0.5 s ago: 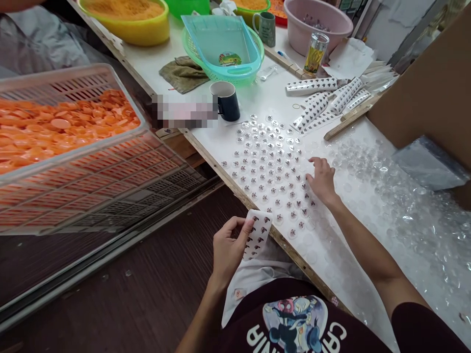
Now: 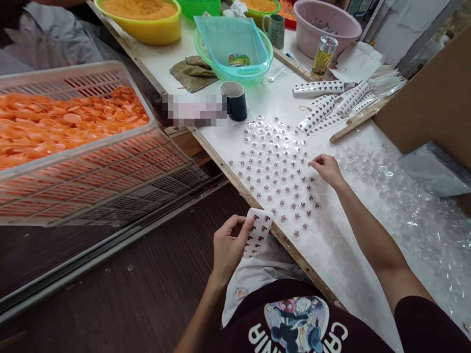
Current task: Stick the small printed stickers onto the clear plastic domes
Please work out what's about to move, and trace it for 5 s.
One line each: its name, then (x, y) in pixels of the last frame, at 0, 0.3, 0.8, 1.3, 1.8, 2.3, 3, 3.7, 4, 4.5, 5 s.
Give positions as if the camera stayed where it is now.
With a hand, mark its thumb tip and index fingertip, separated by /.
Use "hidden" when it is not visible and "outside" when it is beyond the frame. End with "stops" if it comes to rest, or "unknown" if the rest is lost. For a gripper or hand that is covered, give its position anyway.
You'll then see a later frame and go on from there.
white sticker backing strip: (257, 232) (256, 232) (257, 230) (259, 241) (266, 237) (259, 228) stops
left hand: (253, 220)/(253, 229) (252, 219)/(252, 228) (250, 217)/(249, 230) (255, 218)/(257, 221) (259, 218)/(261, 222) (249, 215)/(251, 219) (248, 213)/(250, 217) (246, 213)/(249, 217) (246, 212)/(247, 218) (250, 212)/(253, 219) (253, 213)/(252, 226)
right hand: (311, 163)/(312, 165) (309, 168)/(309, 168) (273, 201)/(277, 192) (266, 216)/(268, 217) (261, 211)/(263, 196) (321, 143)/(330, 131) (313, 146)/(315, 134) (318, 145)/(319, 142) (309, 144)/(309, 148) (262, 208)/(264, 208) (256, 204)/(259, 189)

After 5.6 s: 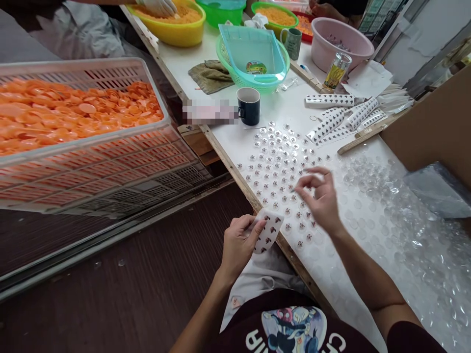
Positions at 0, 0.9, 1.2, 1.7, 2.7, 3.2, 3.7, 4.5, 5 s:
left hand: (263, 221)/(259, 234) (257, 220)/(257, 230) (257, 219)/(256, 230) (257, 218)/(256, 230) (265, 218)/(265, 226) (261, 218)/(262, 223) (259, 217)/(260, 222) (259, 218)/(260, 222) (266, 217)/(264, 226)
right hand: (298, 187)/(308, 171) (325, 164)/(327, 161) (324, 163)/(324, 165) (318, 163)/(318, 166) (270, 212)/(272, 199) (336, 162)/(348, 155) (329, 164)/(332, 154) (327, 172)/(328, 170) (268, 219)/(275, 212)

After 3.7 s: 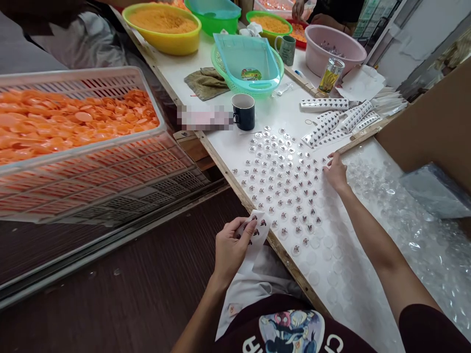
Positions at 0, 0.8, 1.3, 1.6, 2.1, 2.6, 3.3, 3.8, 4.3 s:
white sticker backing strip: (255, 239) (255, 240) (262, 241) (264, 253) (260, 252) (262, 248) (256, 245) stops
left hand: (254, 223)/(256, 227) (254, 224)/(255, 228) (261, 223)/(258, 232) (264, 226)/(264, 230) (262, 224)/(261, 234) (265, 226)/(265, 235) (258, 224)/(258, 232) stops
right hand: (325, 167)/(328, 157) (323, 175)/(324, 174) (263, 225)/(270, 218) (266, 226)/(272, 233) (277, 216)/(278, 217) (301, 195)/(311, 184) (319, 184)/(318, 172) (329, 181)/(329, 183) (327, 182)/(330, 177)

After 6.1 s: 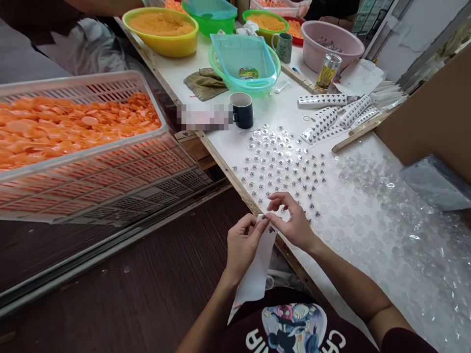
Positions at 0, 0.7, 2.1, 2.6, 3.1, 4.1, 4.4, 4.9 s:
white sticker backing strip: (257, 263) (251, 260) (256, 257) (268, 266) (269, 229) (259, 255) (259, 253) (257, 250)
left hand: (266, 221)/(260, 234) (259, 222)/(257, 230) (263, 221)/(259, 231) (271, 223)/(268, 231) (271, 227)/(260, 243) (265, 234)/(258, 250) (264, 232)/(256, 249) (264, 230)/(256, 246)
right hand: (270, 213)/(271, 202) (325, 191)/(333, 182) (320, 185)/(318, 187) (276, 223)/(278, 229) (278, 229)/(278, 223) (342, 190)/(353, 182) (341, 187)/(348, 178) (340, 178)/(341, 176)

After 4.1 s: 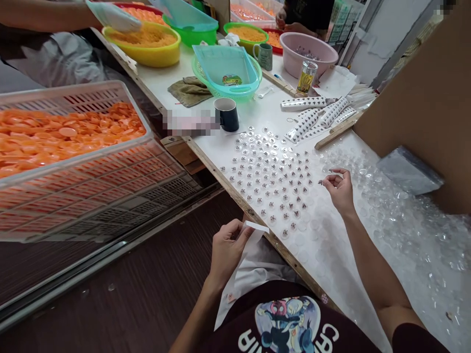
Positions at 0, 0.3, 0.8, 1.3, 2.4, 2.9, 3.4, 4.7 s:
left hand: (252, 226)/(246, 241) (251, 224)/(244, 240) (250, 222)/(244, 238) (246, 221)/(241, 236) (351, 268)/(349, 254) (334, 242)/(332, 242) (269, 204)/(269, 204) (223, 204)/(200, 186)
right hand: (322, 181)/(331, 173) (323, 180)/(329, 172) (322, 172)/(323, 170) (314, 164)/(313, 165) unknown

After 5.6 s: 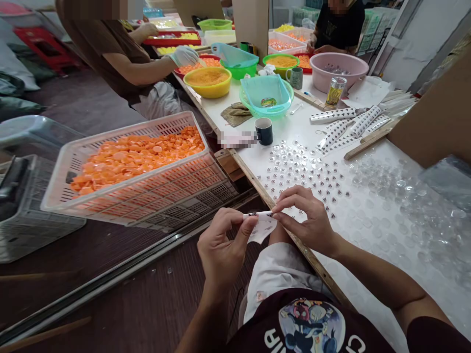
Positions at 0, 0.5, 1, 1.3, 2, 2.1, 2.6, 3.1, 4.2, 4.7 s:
white printed sticker strip: (261, 225) (280, 237) (279, 225) (279, 224) (278, 221) (278, 221) (279, 221) (288, 220) (280, 225) (295, 223)
left hand: (254, 217)/(249, 229) (273, 223)/(272, 231) (274, 217)/(274, 223) (274, 216)/(273, 220) (273, 214)/(273, 220) (273, 214)/(272, 220) (273, 213)/(273, 220) (282, 206)/(281, 211) (276, 210)/(274, 218) (289, 216)/(290, 220)
right hand: (274, 215)/(274, 215) (305, 203)/(309, 191) (353, 174)/(357, 166) (349, 178)/(346, 170) (348, 169)/(346, 171) (347, 169)/(345, 171) (339, 168)/(337, 172) (292, 211)/(284, 203) (285, 206)/(286, 209) (304, 197)/(309, 189)

